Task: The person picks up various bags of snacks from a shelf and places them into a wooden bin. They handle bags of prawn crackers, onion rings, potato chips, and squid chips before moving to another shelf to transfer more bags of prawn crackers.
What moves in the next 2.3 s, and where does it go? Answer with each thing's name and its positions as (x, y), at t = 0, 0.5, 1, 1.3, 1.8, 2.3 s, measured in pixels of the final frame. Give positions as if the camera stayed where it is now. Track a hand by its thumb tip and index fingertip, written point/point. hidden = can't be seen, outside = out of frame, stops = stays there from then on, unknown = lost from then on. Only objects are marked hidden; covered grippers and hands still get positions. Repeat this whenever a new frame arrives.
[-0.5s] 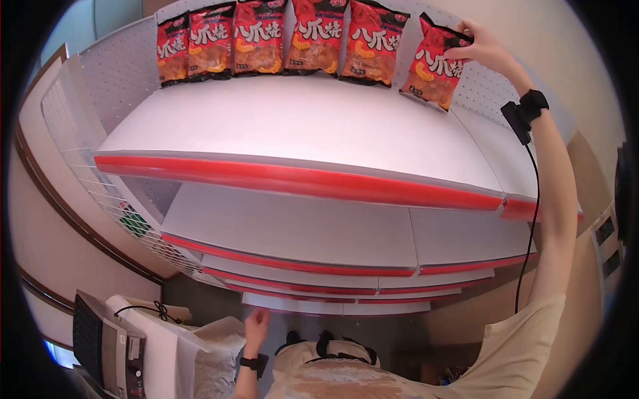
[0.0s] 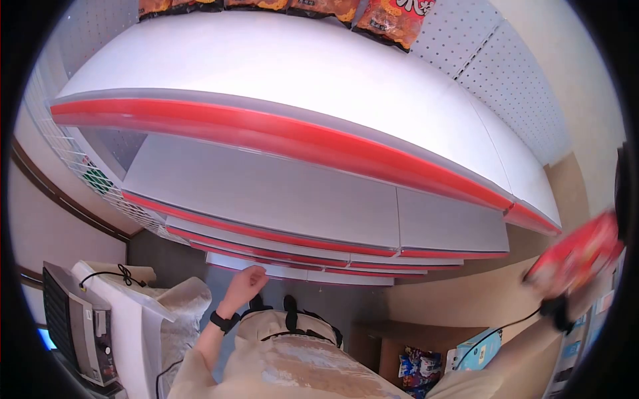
red and black snack bag: (579, 257) (354, 304) (302, 290) (259, 281) (238, 273) (238, 274)
red and black snack bag: (396, 17) (396, 17) (396, 17) (396, 17) (402, 4) (433, 2)
left hand: (265, 276)/(262, 271) (334, 323)/(345, 294) (299, 306)/(297, 282) (261, 295)/(254, 279) (243, 288)/(235, 274) (241, 290)/(234, 274)
right hand: (593, 254)/(601, 234) (369, 310)/(381, 291) (431, 280)/(439, 267) (512, 114)/(506, 118) outside outside

